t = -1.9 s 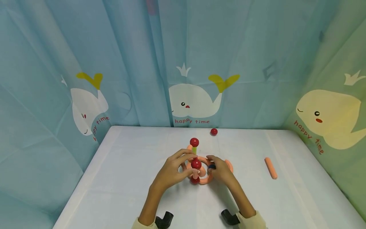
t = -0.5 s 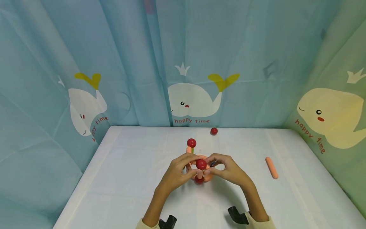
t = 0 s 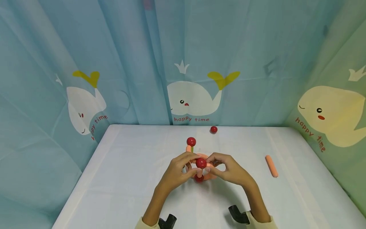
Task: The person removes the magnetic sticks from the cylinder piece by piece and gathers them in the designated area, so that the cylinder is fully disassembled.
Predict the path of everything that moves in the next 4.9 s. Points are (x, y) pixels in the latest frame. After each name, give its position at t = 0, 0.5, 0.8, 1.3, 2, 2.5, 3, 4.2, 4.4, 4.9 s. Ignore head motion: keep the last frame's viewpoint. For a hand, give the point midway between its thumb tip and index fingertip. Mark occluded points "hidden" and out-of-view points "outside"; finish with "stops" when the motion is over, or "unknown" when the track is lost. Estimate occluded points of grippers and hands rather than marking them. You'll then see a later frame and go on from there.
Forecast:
curved orange magnetic stick: (210, 167) (214, 165) (213, 165) (214, 165) (218, 163) (229, 160) (236, 164) stops
right hand: (213, 168) (214, 166) (214, 166) (214, 166) (218, 163) (230, 154) (240, 156) (244, 165) (244, 165) (244, 160)

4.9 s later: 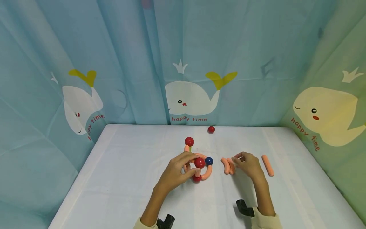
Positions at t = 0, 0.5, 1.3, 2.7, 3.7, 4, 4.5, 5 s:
curved orange magnetic stick: (187, 150) (187, 150) (186, 153) (191, 163) (191, 163) (192, 165) (192, 166) hidden
red magnetic ball: (189, 142) (189, 142) (186, 143) (185, 148) stops
right hand: (241, 160) (221, 162) (215, 165) (211, 165) stops

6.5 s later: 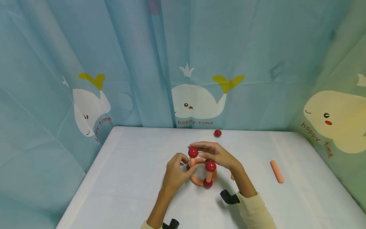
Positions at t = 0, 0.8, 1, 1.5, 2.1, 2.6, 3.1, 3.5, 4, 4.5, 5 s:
curved orange magnetic stick: (192, 163) (187, 164) (184, 162) (184, 159) (183, 158) (181, 158) (162, 161) (159, 167) stops
left hand: (200, 165) (198, 163) (197, 161) (195, 157) (194, 156) (193, 156) (171, 157) (169, 162) (169, 163) (175, 159) (197, 159)

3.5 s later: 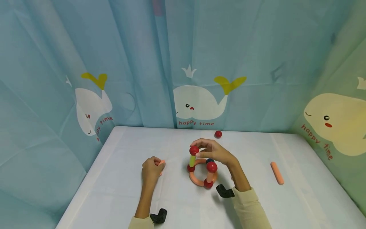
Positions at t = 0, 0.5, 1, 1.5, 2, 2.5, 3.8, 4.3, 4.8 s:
red magnetic ball: (194, 150) (194, 150) (193, 150) (193, 150) (193, 150) (193, 151) (200, 142) (224, 131) (227, 134)
left hand: (170, 163) (170, 163) (176, 160) (198, 160) (203, 159) (202, 159) stops
right hand: (201, 151) (201, 151) (201, 151) (200, 150) (200, 151) (200, 152) (207, 143) (230, 130) (233, 134)

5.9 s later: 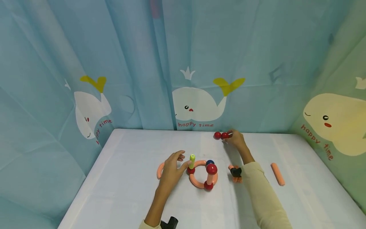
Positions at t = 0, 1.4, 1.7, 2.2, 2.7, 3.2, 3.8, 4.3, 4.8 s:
red magnetic ball: (212, 169) (211, 169) (212, 168) (212, 169) (213, 169) (212, 168) (216, 163) (222, 154) (235, 136)
left hand: (195, 157) (222, 179) (221, 180) stops
right hand: (233, 137) (218, 171) (218, 171) (218, 170) (219, 171) (218, 170) (222, 165) (229, 154) (241, 135)

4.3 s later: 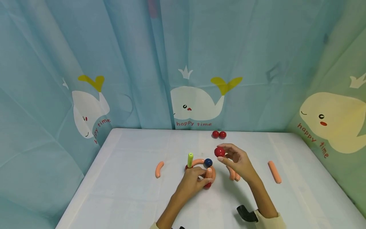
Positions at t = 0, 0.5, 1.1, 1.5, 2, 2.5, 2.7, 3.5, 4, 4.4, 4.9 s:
red magnetic ball: (220, 152) (233, 134) (231, 136) stops
straight orange magnetic stick: (209, 176) (209, 176) (208, 175) (209, 175) (208, 175) (208, 175) (208, 175) (208, 175) (208, 175) (209, 176) (217, 177)
right hand: (226, 153) (239, 134) (239, 137) (237, 135) (238, 136) (237, 135) (237, 135) (242, 136) (226, 154) (215, 176) (224, 178)

